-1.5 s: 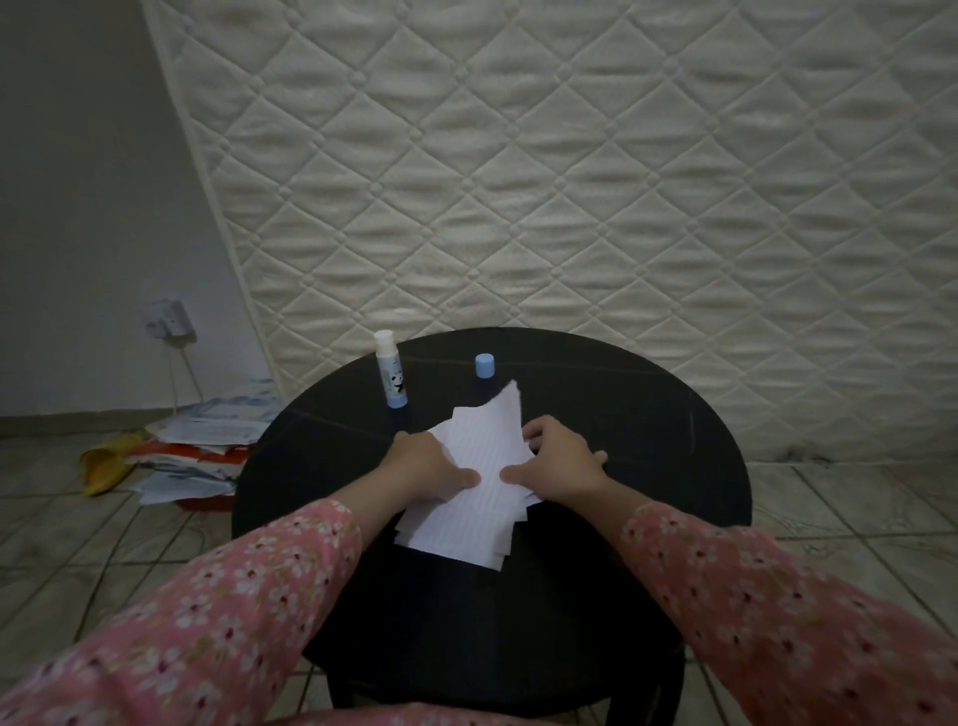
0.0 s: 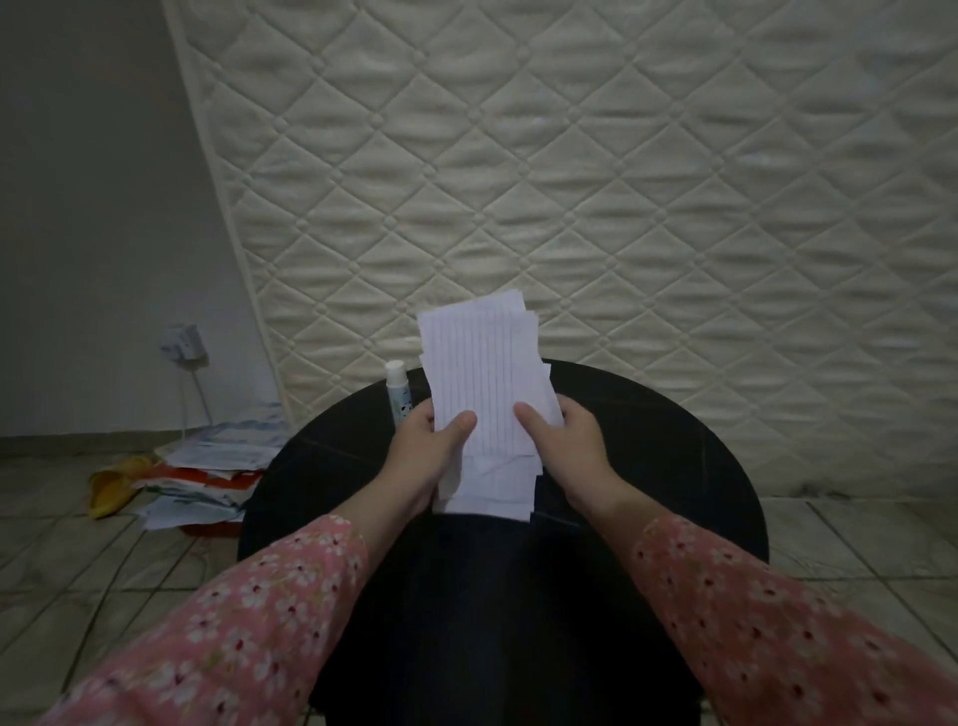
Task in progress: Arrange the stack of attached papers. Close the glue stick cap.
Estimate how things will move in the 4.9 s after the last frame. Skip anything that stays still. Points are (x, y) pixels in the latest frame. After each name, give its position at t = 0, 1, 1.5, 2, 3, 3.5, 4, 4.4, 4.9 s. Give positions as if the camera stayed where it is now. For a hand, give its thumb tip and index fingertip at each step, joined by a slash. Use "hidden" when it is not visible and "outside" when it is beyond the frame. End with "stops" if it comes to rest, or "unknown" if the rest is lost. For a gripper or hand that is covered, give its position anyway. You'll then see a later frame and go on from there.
stack of lined white papers: (486, 404) (494, 430) (499, 430) (533, 433) (540, 430) stops
glue stick with panda label: (400, 398) (400, 398) (400, 398) (400, 398) (460, 391) (528, 415) (531, 418) (537, 416) (539, 417)
left hand: (470, 411)/(465, 395) (471, 433)/(467, 408) (472, 440)/(467, 426) (420, 415)/(374, 402) (472, 395)/(459, 386) (523, 454)/(526, 465) (521, 461)/(521, 469) (518, 447)/(523, 464) (529, 460)/(526, 471)
right hand: (521, 403)/(529, 388) (524, 426)/(525, 408) (530, 435)/(534, 416) (559, 439)/(567, 421) (513, 398)/(523, 388) (532, 405)/(519, 407) (531, 412)/(517, 417) (536, 409)/(521, 412) (539, 415)/(524, 412)

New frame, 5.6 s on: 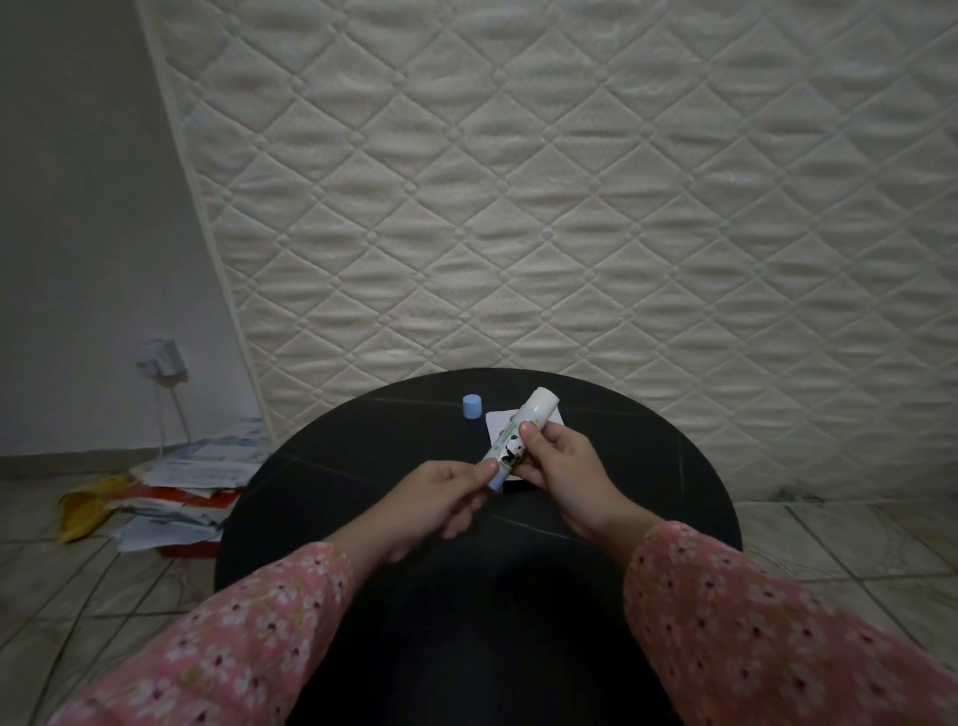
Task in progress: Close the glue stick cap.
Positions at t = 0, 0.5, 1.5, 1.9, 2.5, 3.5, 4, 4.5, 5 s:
glue stick with panda label: (518, 436) (526, 434) (524, 434) (523, 433) (522, 438) (528, 434) (527, 431) (519, 430) (422, 411)
left hand: (498, 456)/(500, 493) (495, 446)/(500, 489) (490, 446)/(499, 494) (500, 463)/(498, 487) (492, 450)/(488, 498) (492, 449)/(500, 491) (490, 445)/(501, 488) (503, 463)/(499, 491) (423, 412)/(438, 445)
right hand: (519, 426)/(501, 428) (527, 422)/(508, 422) (526, 420)/(508, 420) (526, 423)/(508, 420) (525, 425)/(507, 421) (529, 420)/(511, 422) (528, 417)/(508, 420) (525, 418)/(507, 422) (466, 411)/(469, 400)

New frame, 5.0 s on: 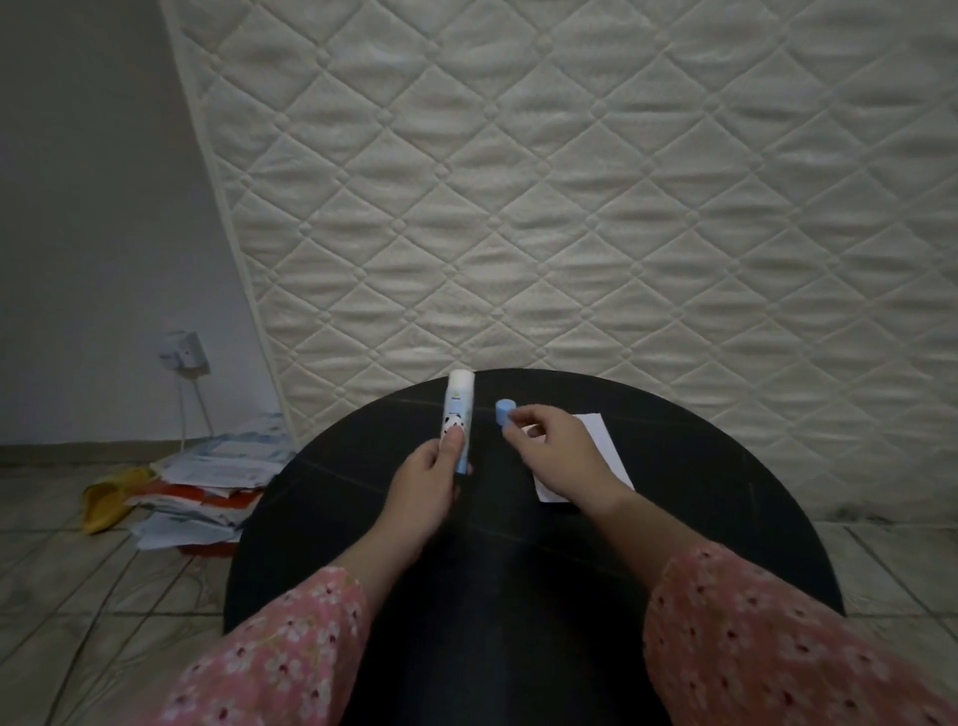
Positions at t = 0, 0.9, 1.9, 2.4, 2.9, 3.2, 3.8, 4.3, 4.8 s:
glue stick with panda label: (457, 422) (461, 412) (554, 461) (541, 479) (534, 486) (534, 495) (526, 484) stops
small blue glue cap: (504, 412) (498, 399) (609, 426) (589, 448) (584, 464) (578, 470) (580, 462) (578, 461) (583, 455)
left hand: (457, 423)/(472, 460) (450, 408)/(461, 446) (535, 450)/(520, 498) (520, 460)/(527, 506) (512, 465)/(514, 518) (519, 468)/(517, 516) (507, 458)/(509, 521) (514, 455)/(513, 511) (514, 455)/(511, 513)
right hand: (505, 423)/(508, 409) (497, 396)/(500, 375) (610, 423)/(605, 399) (585, 447)/(571, 425) (599, 439)/(591, 487) (585, 438)/(583, 489) (590, 443)/(562, 458) (579, 426)/(570, 467) (567, 439)/(567, 481)

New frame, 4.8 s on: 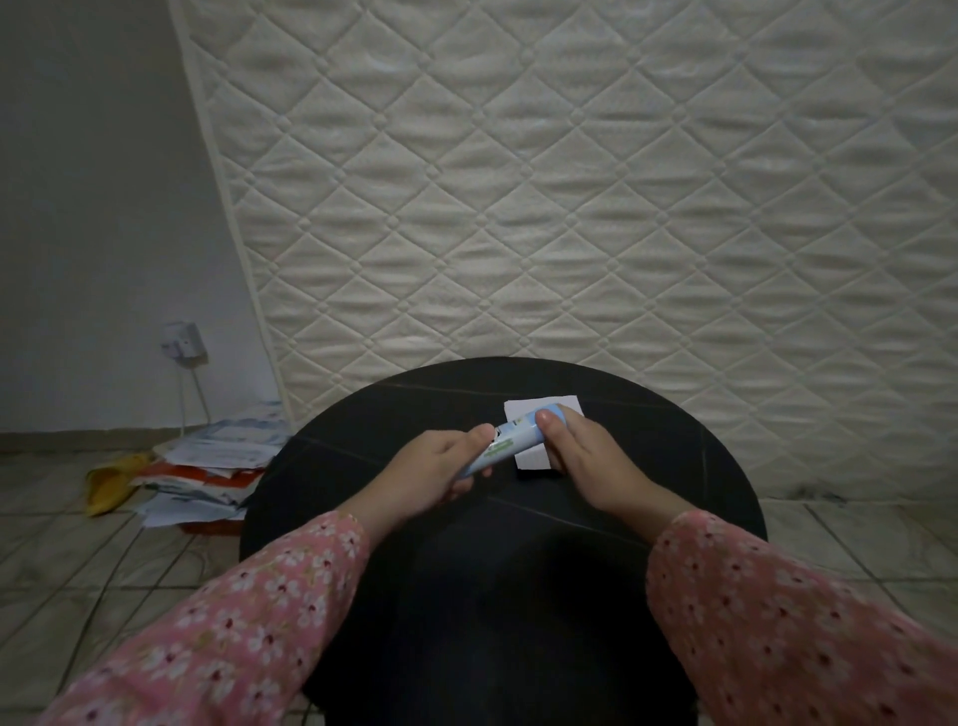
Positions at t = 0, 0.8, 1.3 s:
glue stick with panda label: (506, 445) (505, 438) (469, 415)
small blue glue cap: (549, 419) (523, 400) (464, 384)
left hand: (491, 421)/(489, 471) (504, 449)/(508, 447) (476, 427)/(466, 405)
right hand: (537, 407)/(536, 442) (540, 400)/(532, 424) (541, 461)/(567, 419)

